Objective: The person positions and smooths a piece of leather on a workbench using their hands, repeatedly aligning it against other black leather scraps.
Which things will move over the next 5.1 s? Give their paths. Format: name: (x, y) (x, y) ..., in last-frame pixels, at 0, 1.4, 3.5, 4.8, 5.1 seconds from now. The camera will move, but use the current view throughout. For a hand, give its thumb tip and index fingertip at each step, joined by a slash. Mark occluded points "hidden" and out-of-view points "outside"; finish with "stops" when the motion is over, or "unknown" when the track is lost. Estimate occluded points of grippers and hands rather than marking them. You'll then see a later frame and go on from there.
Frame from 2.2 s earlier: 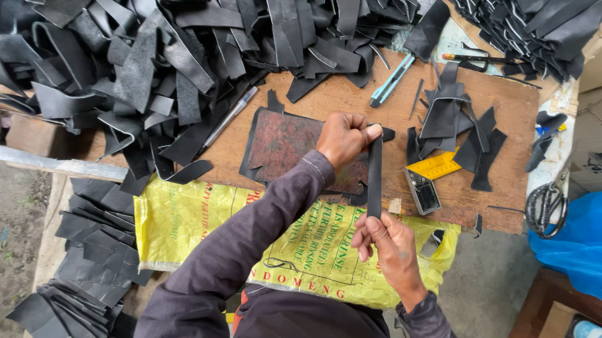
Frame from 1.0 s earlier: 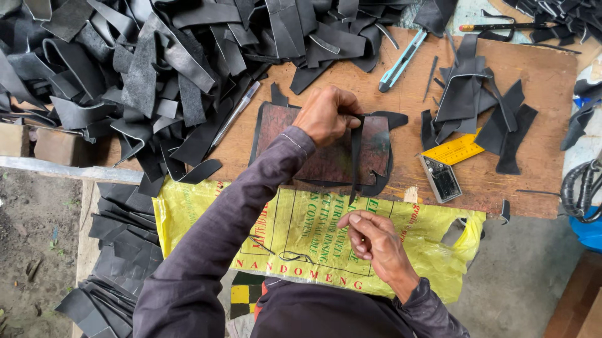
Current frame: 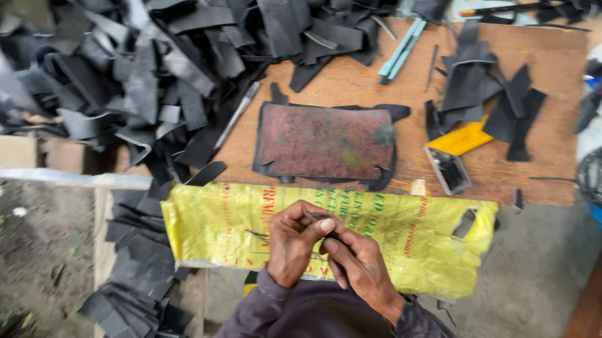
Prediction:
narrow black leather strip: (331, 238) (268, 222) (319, 163) (246, 201) (278, 190)
left hand: (329, 219)/(325, 220) (261, 204)/(260, 207) (288, 176)/(287, 144) (233, 161)/(233, 160) (264, 151)/(262, 150)
right hand: (334, 243)/(321, 237) (336, 209)/(332, 199) (320, 181)/(315, 174) (262, 237)/(259, 244) (291, 228)/(289, 238)

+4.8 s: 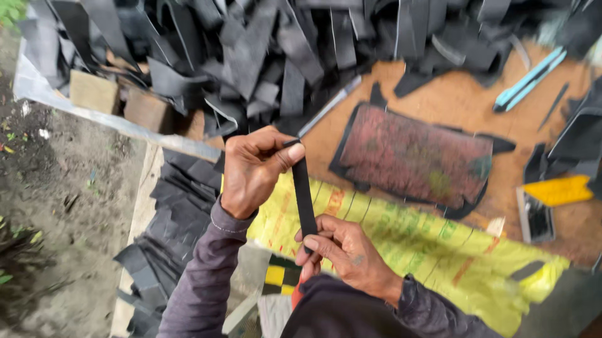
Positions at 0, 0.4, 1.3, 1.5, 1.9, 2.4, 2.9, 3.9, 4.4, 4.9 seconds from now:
narrow black leather strip: (303, 197) (334, 191) (370, 133) (368, 135) (370, 133) (369, 131) (369, 131) (370, 129) (369, 128) (366, 134)
curved black leather scrap: (342, 146) (342, 146) (342, 146) (342, 146) (342, 146) (345, 126) (325, 117) (269, 73) stops
long black leather scrap: (377, 95) (377, 95) (377, 95) (377, 95) (377, 95) (377, 95) (377, 95) (373, 73) (371, 53) outside
left hand: (302, 152)/(300, 150) (333, 147)/(329, 145) (377, 96)/(377, 85) (379, 96)/(377, 86) (371, 83)/(367, 76) (336, 154)/(325, 140) (299, 129)/(300, 118) (370, 54)/(364, 50) outside (387, 94)/(389, 70)
right hand: (311, 238)/(303, 242) (336, 232)/(329, 240) (387, 158)/(396, 163) (374, 162)/(386, 143) (361, 166)/(376, 128) (358, 165)/(375, 126) stops

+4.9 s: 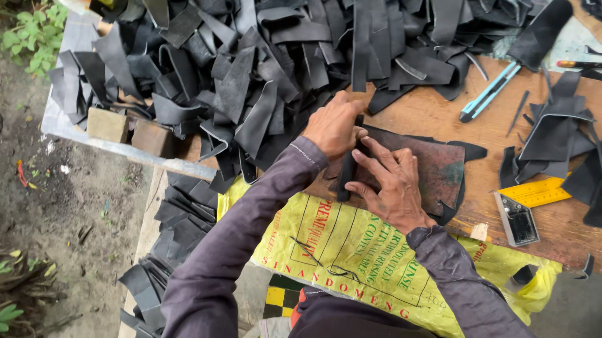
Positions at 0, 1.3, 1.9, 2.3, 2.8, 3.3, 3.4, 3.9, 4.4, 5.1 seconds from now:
narrow black leather strip: (348, 163) (313, 176) (335, 188) (352, 120) (330, 193) (337, 194) stops
curved black leather scrap: (258, 118) (258, 118) (258, 118) (258, 118) (258, 118) (265, 112) (268, 115) (325, 149) (327, 136) (326, 150)
left hand: (363, 129)/(362, 110) (314, 154)/(321, 137) (346, 127)/(353, 120) (341, 111)/(349, 100) (337, 202)/(327, 197) (271, 134)/(251, 118) (270, 133)/(251, 117) (318, 147)/(326, 121) (315, 148)/(329, 122) (324, 151)/(334, 120)
right hand: (346, 188)/(356, 153) (363, 171)/(354, 127) (362, 175)/(372, 135) (362, 175)/(359, 137) (360, 176)/(354, 141) stops

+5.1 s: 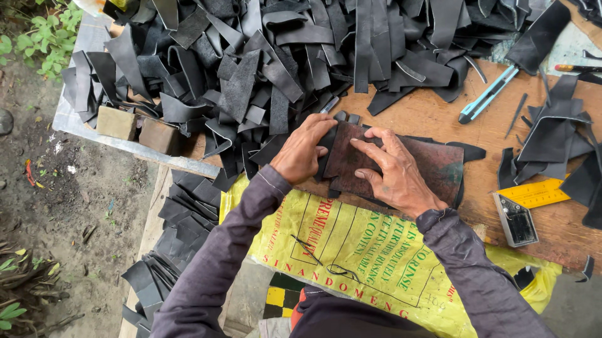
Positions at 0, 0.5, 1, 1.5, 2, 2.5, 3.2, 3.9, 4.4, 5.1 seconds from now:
curved black leather scrap: (326, 150) (328, 150) (330, 154) (329, 159) (325, 158) (328, 155) (329, 185) (338, 192) (333, 191) (328, 185)
left hand: (324, 151)/(334, 121) (318, 164)/(324, 146) (324, 172)/(330, 158) (323, 158)/(332, 133) (317, 178)/(318, 171) (320, 179)/(325, 171) (329, 181)/(334, 137) (328, 178)/(343, 141) (329, 183)/(341, 150) (331, 177)/(338, 149)
right hand: (358, 176)/(353, 143) (358, 174)/(355, 146) (355, 175)/(355, 144) (354, 174)/(353, 146) (355, 170)/(351, 150) (349, 178)/(352, 151) (348, 183)/(351, 151) (347, 181)/(350, 148) (352, 181)/(349, 139) (346, 181)/(344, 155)

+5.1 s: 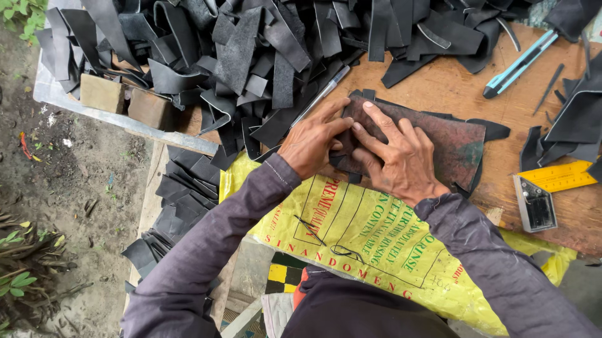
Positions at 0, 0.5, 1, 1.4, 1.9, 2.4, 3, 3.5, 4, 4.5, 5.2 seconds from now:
reddish-brown rectangular leather piece: (410, 146) (410, 150) (407, 148) (408, 149) (406, 149) (415, 152) (408, 155) (406, 159) (407, 157) stops
curved black leather scrap: (336, 160) (337, 137) (335, 135) (335, 136) (334, 138) (343, 169) (352, 129) (345, 135) stops
left hand: (339, 152)/(348, 120) (329, 159)/(326, 150) (325, 158)/(329, 149) (325, 161)/(326, 153) (329, 163)/(330, 156) (342, 154)/(350, 126) (355, 156)/(355, 130) (405, 190)/(444, 174) (407, 190)/(447, 173) (401, 180)/(423, 155) (327, 164)/(360, 142)
right hand: (356, 157)/(355, 127) (355, 156)/(356, 120) (355, 154)/(355, 121) (357, 150)/(355, 123) (358, 153)/(354, 123) (353, 163)/(357, 124) (456, 185)/(453, 161) (464, 180)/(486, 144) (464, 177)/(489, 138) (471, 181)/(479, 151) (476, 191)/(480, 158)

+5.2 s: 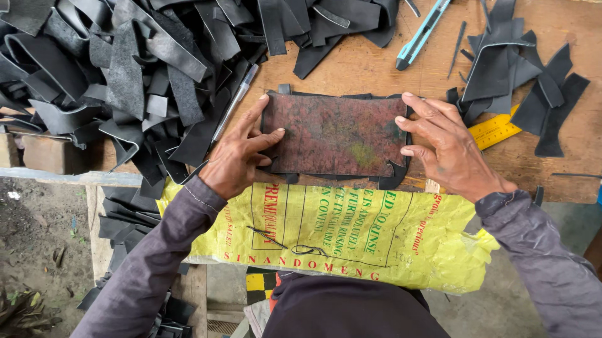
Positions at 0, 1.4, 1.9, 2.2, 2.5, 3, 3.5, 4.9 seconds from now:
left hand: (260, 161)/(284, 132) (258, 162)/(282, 131) (270, 160)/(271, 125) (277, 159)/(281, 125) (277, 160)/(282, 125) (280, 167)/(283, 134) (278, 160)/(282, 129) (306, 161)/(325, 131)
right hand: (404, 154)/(399, 122) (359, 147)/(355, 111) (312, 142)/(304, 106) (310, 129)/(300, 106) (311, 129)/(301, 96) (307, 127)/(302, 70) (317, 139)/(306, 110) (370, 137)/(374, 111)

